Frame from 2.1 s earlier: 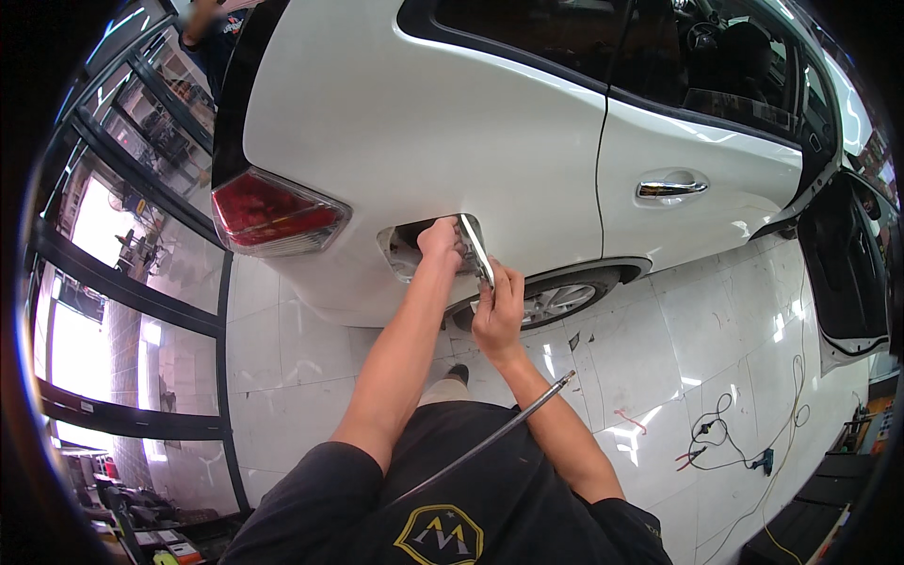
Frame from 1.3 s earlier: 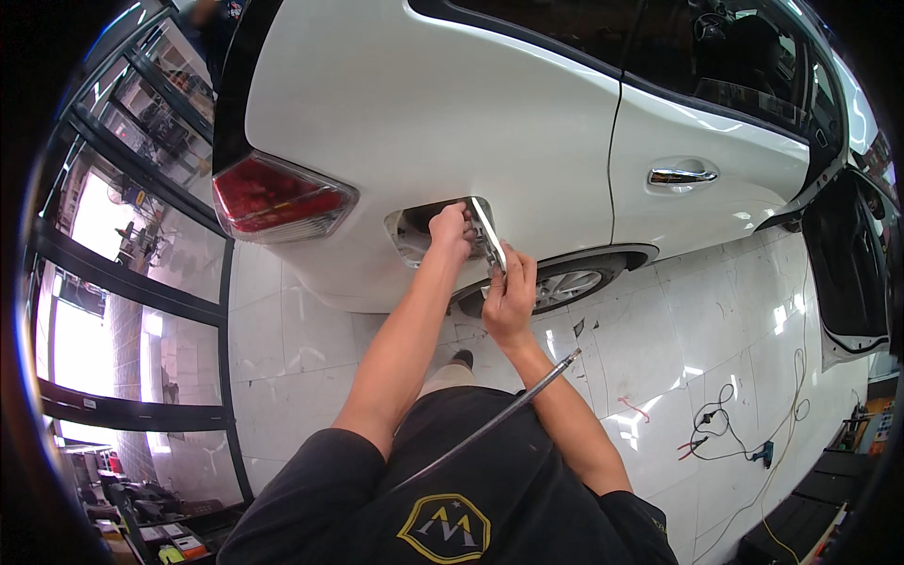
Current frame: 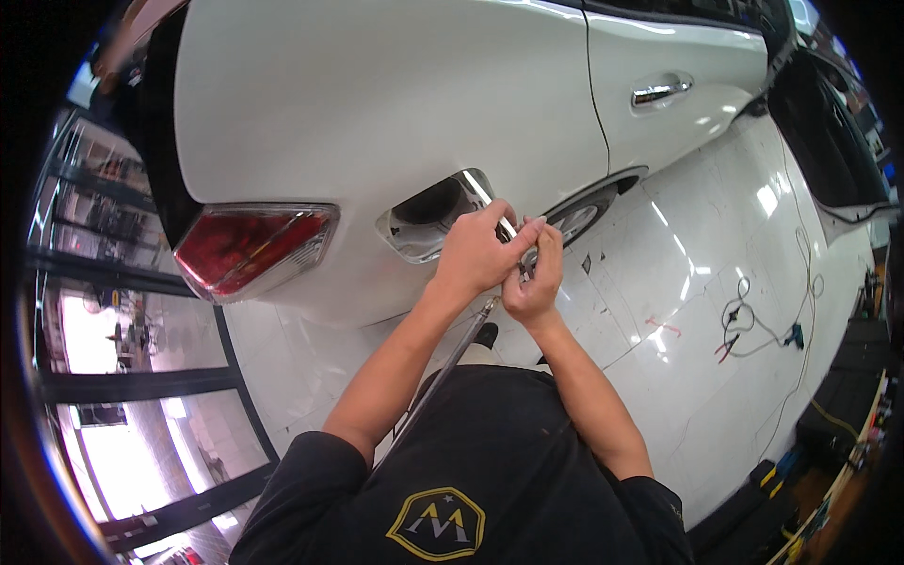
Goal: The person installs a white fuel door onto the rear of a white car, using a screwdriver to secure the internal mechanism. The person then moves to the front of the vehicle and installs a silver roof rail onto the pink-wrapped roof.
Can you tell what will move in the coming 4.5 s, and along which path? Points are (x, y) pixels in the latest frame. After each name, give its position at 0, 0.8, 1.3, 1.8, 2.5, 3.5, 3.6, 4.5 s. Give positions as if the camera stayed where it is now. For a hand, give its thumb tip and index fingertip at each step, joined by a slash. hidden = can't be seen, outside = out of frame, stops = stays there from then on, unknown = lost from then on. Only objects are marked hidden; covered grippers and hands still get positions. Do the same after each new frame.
long screwdriver with red and black handle: (441, 374) (483, 378) (519, 405) (636, 527) (536, 405) (504, 380) (503, 381) (493, 382)
right hand: (509, 256)/(526, 221) (465, 384)/(435, 403) (548, 374)/(518, 374) (722, 470)/(712, 463) (545, 438)/(548, 410) (516, 416)/(527, 382) (516, 417)/(526, 383) (497, 418)/(516, 381)

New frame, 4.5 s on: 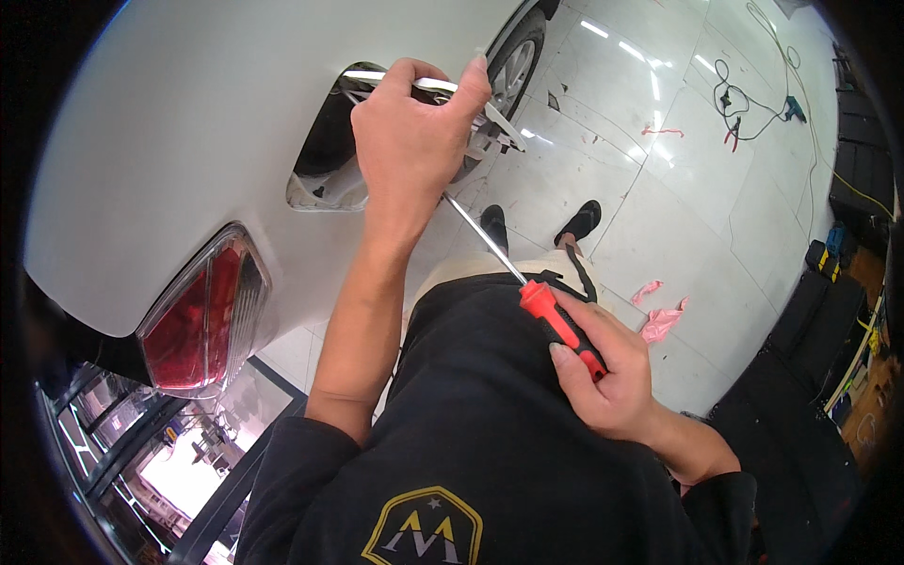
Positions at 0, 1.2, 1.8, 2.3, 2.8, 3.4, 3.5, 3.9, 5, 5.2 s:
white fuel door: (435, 90) (436, 81) (433, 88) (442, 88) (447, 112) (427, 104) (435, 100) (427, 103) stops
long screwdriver with red and black handle: (528, 288) (550, 267) (547, 271) (562, 260) (579, 253) (565, 233) (567, 218) (587, 188) (569, 235) (574, 232)
left hand: (487, 67)/(443, 91) (485, 58)/(439, 83) (485, 64)/(440, 91) (495, 70)/(448, 86) (405, 130)/(440, 134) (416, 123)/(447, 120) (418, 119)/(444, 115) (430, 117)/(458, 110) (447, 119)/(476, 122) (455, 116)/(485, 122)
right hand: (559, 350)/(558, 292) (585, 328)/(591, 287) (571, 326)/(601, 292) (594, 309)/(606, 285) (634, 274)/(587, 302) (627, 292)/(591, 249) (633, 288)/(608, 224) (680, 216)/(611, 223) (643, 320)/(629, 276) (616, 337)/(640, 281)

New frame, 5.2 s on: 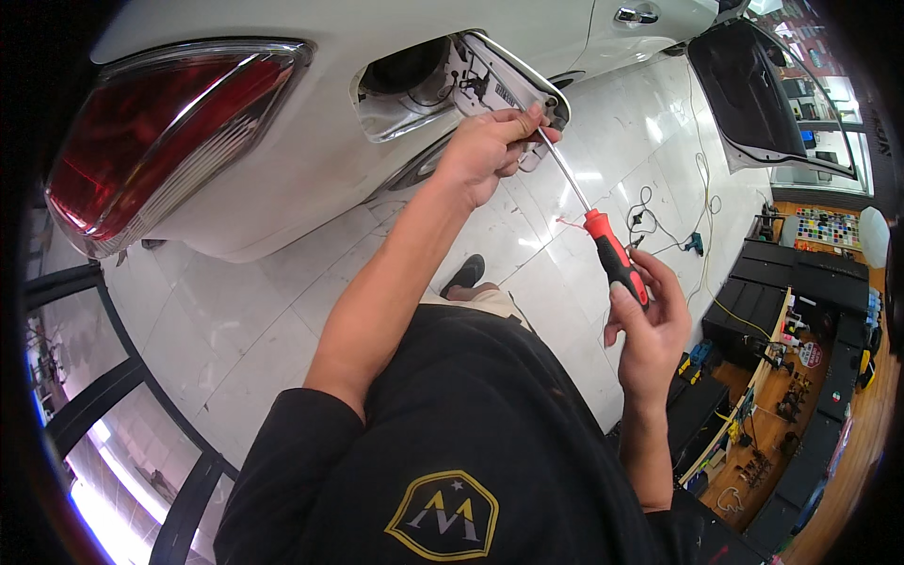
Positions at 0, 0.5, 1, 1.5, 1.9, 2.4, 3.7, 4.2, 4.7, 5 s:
white fuel door: (511, 88) (511, 91) (508, 100) (508, 100) (508, 100) (508, 100) (488, 97) (496, 97) stops
long screwdriver with red and black handle: (592, 216) (585, 215) (561, 358) (539, 473) (568, 482) (522, 283) (516, 160) (537, 153) stops
left hand: (536, 109)/(546, 126) (525, 110)/(540, 123) (491, 151)/(474, 179) (508, 220)/(529, 213) (457, 179)/(461, 183) (382, 159)/(382, 161) (455, 133)/(447, 127) (455, 127)/(448, 123) (450, 141)/(451, 145) (458, 101)/(456, 109)
right hand: (615, 290)/(629, 259) (617, 269)/(605, 261) (546, 389)/(555, 342) (584, 442)/(530, 409) (576, 457)/(563, 468) (550, 290)/(553, 274) (493, 174)/(496, 168) (514, 170)/(519, 165) (509, 169)/(517, 161) (512, 171)/(523, 168)

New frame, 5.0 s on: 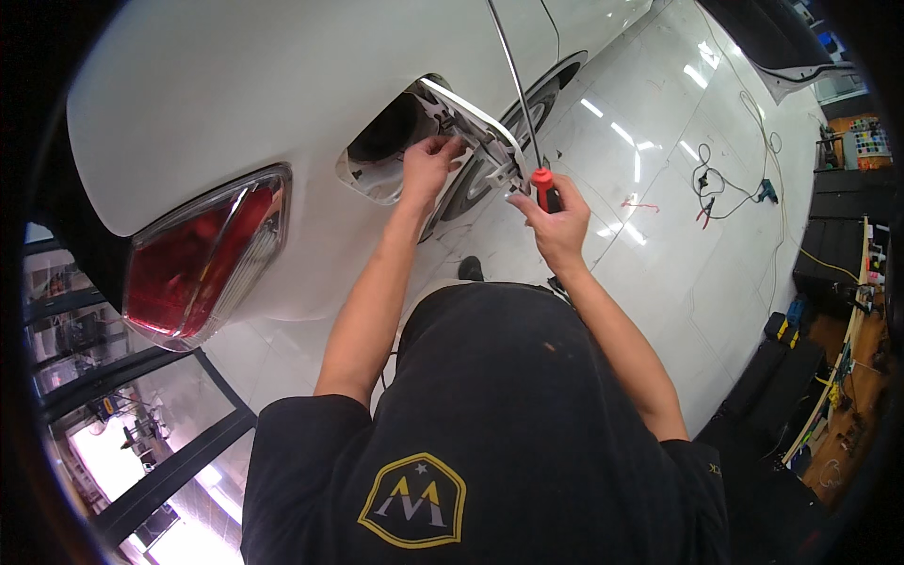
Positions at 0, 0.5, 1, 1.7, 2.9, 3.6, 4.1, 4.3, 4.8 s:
long screwdriver with red and black handle: (541, 171) (587, 358) (554, 324) (567, 334) (539, 309) (545, 294) (546, 291) (554, 289) (563, 284)
left hand: (456, 138)/(460, 144) (446, 147)/(455, 145) (436, 162)/(451, 160) (436, 167)/(453, 168) (445, 143)/(454, 144) (444, 137)/(451, 134) (442, 139)/(455, 141) (461, 164)/(478, 168) (474, 167)/(489, 171)
right hand: (521, 195)/(533, 186) (592, 374)/(593, 368) (562, 344)/(562, 340) (574, 351)/(576, 348) (547, 321)/(545, 319) (553, 305)/(550, 307) (554, 298)/(543, 309) (571, 293)/(545, 311) (578, 306)/(577, 287)

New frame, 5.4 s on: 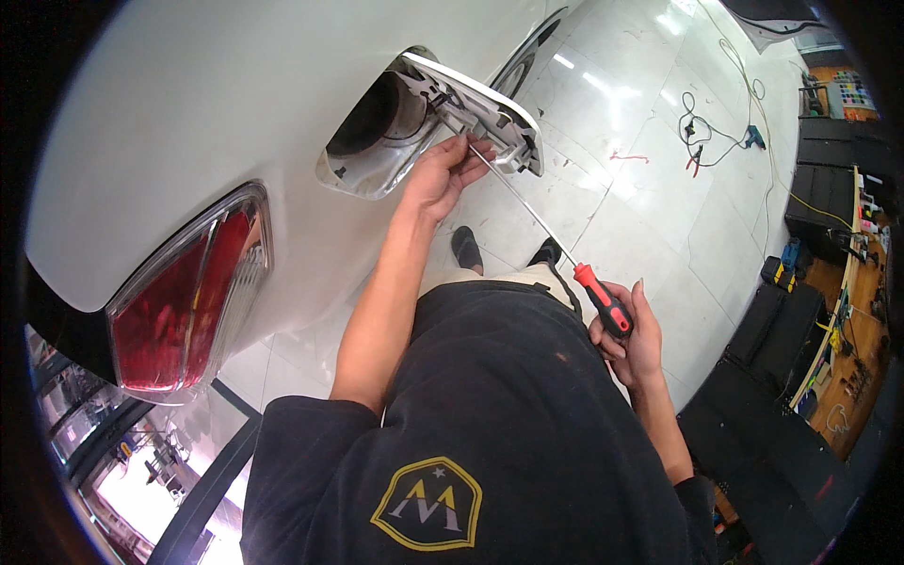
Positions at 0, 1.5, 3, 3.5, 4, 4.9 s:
long screwdriver with red and black handle: (578, 267) (586, 260) (588, 258) stops
left hand: (462, 134)/(479, 139) (473, 139)/(482, 148) (451, 115)/(463, 122) stops
right hand: (633, 285)/(597, 288) (635, 306)/(638, 288) (648, 300)/(602, 314) (658, 294)/(633, 283) (627, 307)/(634, 284) (605, 278)/(609, 262)

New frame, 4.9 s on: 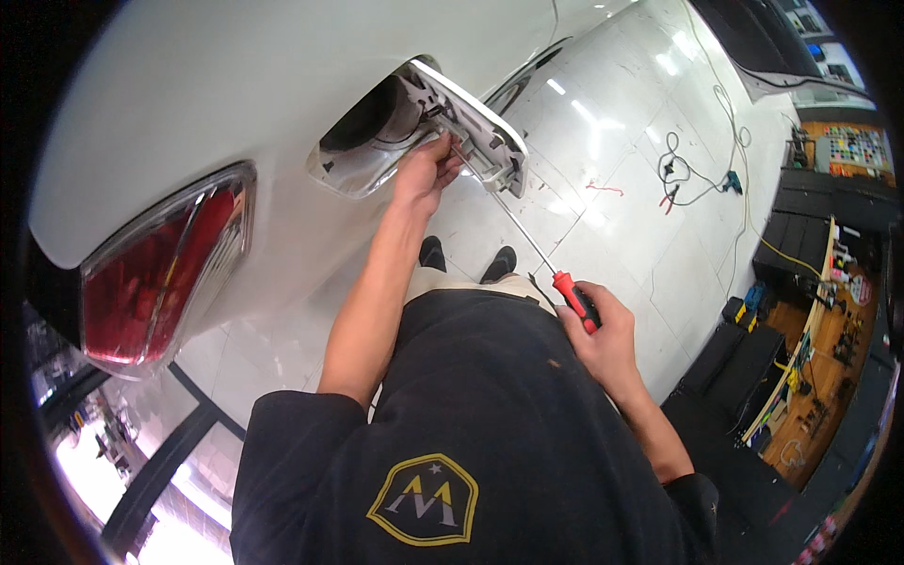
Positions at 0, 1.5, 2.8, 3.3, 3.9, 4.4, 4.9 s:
long screwdriver with red and black handle: (557, 275) (552, 254) (557, 246) (564, 245) (567, 278) (556, 288) (637, 348)
left hand: (446, 131)/(456, 140) (407, 86)/(428, 89) (400, 83)/(419, 85) (398, 77)/(419, 82) (401, 82)/(419, 84) (399, 80)/(420, 86) (439, 140)/(425, 130)
right hand: (571, 301)/(576, 287) (584, 318)/(589, 272) (590, 313)/(602, 263) (605, 330)/(616, 269) (580, 340)/(590, 274) (579, 349)/(577, 291) (656, 375)/(651, 350)

